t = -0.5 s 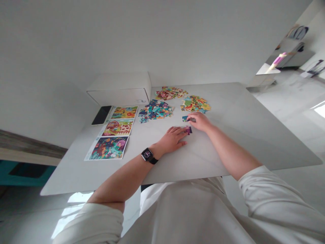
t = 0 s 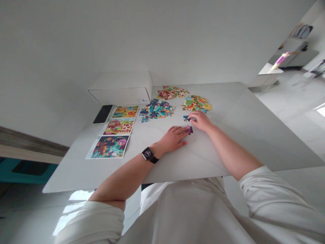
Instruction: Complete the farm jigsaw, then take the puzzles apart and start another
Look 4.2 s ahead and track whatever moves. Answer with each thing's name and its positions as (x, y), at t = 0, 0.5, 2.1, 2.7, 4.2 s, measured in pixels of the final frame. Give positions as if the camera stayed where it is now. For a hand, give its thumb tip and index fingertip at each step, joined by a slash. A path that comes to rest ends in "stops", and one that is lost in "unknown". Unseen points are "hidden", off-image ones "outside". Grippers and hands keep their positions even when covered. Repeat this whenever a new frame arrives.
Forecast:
teal leaf-patterned puzzle piece: hidden hidden (145, 119) (144, 119) (172, 125)
left hand: (187, 143)/(190, 134) (187, 143)/(190, 135) (127, 113)/(127, 111) (143, 122)/(142, 119) (171, 127)/(168, 123)
right hand: (191, 120)/(187, 120) (191, 120)/(187, 120) (193, 115)/(189, 111) (191, 117)/(188, 112) (179, 129)/(172, 123)

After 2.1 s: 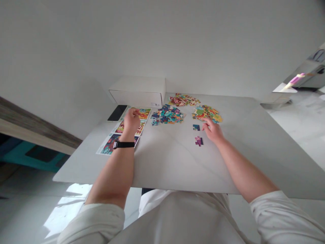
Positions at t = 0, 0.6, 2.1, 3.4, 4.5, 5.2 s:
teal leaf-patterned puzzle piece: (155, 123) (155, 122) (183, 133) (193, 124) (168, 151) (166, 155)
left hand: (140, 114)/(140, 113) (154, 125)/(152, 122) (182, 133)/(178, 129) (162, 112)/(161, 122) (162, 151)/(161, 144) (163, 157)/(166, 153)
right hand: (203, 124)/(200, 120) (201, 126)/(198, 121) (189, 137)/(184, 130) (196, 130)/(193, 124) (172, 154)/(169, 152) (171, 157)/(167, 155)

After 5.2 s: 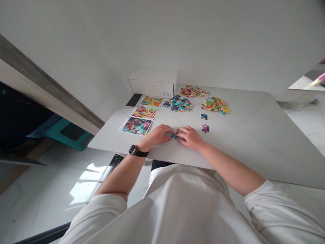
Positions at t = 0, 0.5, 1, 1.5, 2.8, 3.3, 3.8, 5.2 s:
dark navy puzzle piece: hidden hidden (167, 104) (166, 103) (194, 118) (197, 123) (197, 126) (194, 124)
left hand: (172, 139)/(175, 136) (172, 136)/(174, 135) (165, 111)/(165, 107) (163, 105)/(167, 98) (193, 124)/(194, 113) (193, 123)/(191, 122) (195, 130)/(192, 127) (192, 129)/(195, 119)
right hand: (178, 140)/(175, 137) (180, 141)/(175, 137) (202, 124)/(198, 122) (207, 122)/(204, 121) (197, 119)/(198, 122) stops

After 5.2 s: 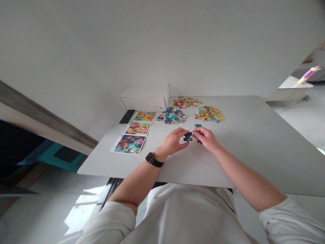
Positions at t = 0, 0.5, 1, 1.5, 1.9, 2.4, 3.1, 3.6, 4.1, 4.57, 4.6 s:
dark navy puzzle piece: (188, 137) (168, 127) stops
white and teal puzzle piece: hidden hidden hidden hidden hidden (185, 118) (185, 118) (185, 118) (191, 114) (188, 125) (188, 126)
left hand: (187, 142)/(189, 132) (168, 131)/(171, 126) (169, 129)/(172, 126) (172, 136)/(173, 131) (170, 149)/(170, 147) (170, 136)/(171, 132) (170, 133)/(172, 129) (169, 131)/(171, 129) (169, 130)/(171, 128) (187, 123)/(182, 124) (187, 124)/(182, 124)
right hand: (193, 133)/(193, 132) (206, 126)/(204, 126) (196, 134)/(194, 130) (197, 136)/(195, 131) (198, 140)/(199, 137) (199, 137)/(197, 131) (196, 127)/(194, 123) (185, 119)/(186, 114) (192, 117)/(193, 110) (191, 128)/(189, 118) (191, 129)/(189, 119)

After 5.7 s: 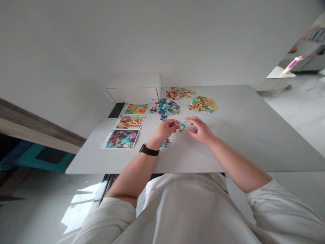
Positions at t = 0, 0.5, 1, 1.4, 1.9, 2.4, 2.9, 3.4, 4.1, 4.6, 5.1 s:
white and teal puzzle piece: (183, 126) (192, 120) (186, 129) (184, 133) (187, 145) stops
yellow and green puzzle piece: hidden hidden hidden hidden hidden hidden hidden (178, 112) (179, 113) (179, 116) (187, 116)
left hand: (181, 126)/(179, 124) (176, 121)/(177, 122) (186, 137)/(186, 128) (184, 138)/(187, 131) (188, 151)/(191, 146) (187, 150)/(190, 148) (165, 112)/(165, 119) (162, 112)/(161, 115) (162, 112)/(161, 114) (164, 112)/(163, 114) (174, 118)/(171, 119)
right hand: (188, 130)/(183, 121) (195, 125)/(193, 122) (190, 134)/(188, 131) (189, 137)/(187, 133) (198, 127)/(195, 126) (196, 135)/(193, 133) (195, 129)/(193, 127) (183, 115)/(182, 112) (179, 117)/(178, 112) (182, 120)/(179, 115) (183, 117)/(186, 117)

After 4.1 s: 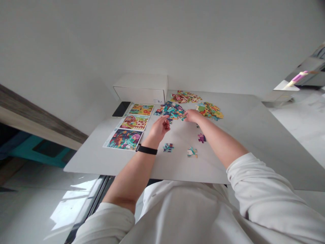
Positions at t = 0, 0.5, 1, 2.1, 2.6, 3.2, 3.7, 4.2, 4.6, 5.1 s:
yellow and green puzzle piece: (184, 117) (185, 120) (194, 122) (192, 135) (199, 142) (198, 151) (197, 151) (201, 152) stops
left hand: (169, 116)/(168, 118) (171, 116)/(170, 118) (182, 124)/(178, 124) (191, 135)/(186, 138) (191, 141)/(188, 140) (191, 155)/(195, 151) (191, 157)/(196, 155) (193, 157)/(199, 156) (194, 157)/(199, 156) (184, 133)/(186, 131)
right hand: (184, 121)/(183, 117) (187, 124)/(184, 119) (190, 123)/(193, 122) (195, 139)/(193, 135) (203, 146)/(198, 142) (203, 156)/(200, 154) (202, 157)/(198, 155) (206, 153)/(203, 154) (209, 147)/(207, 149) (205, 141)/(201, 137)

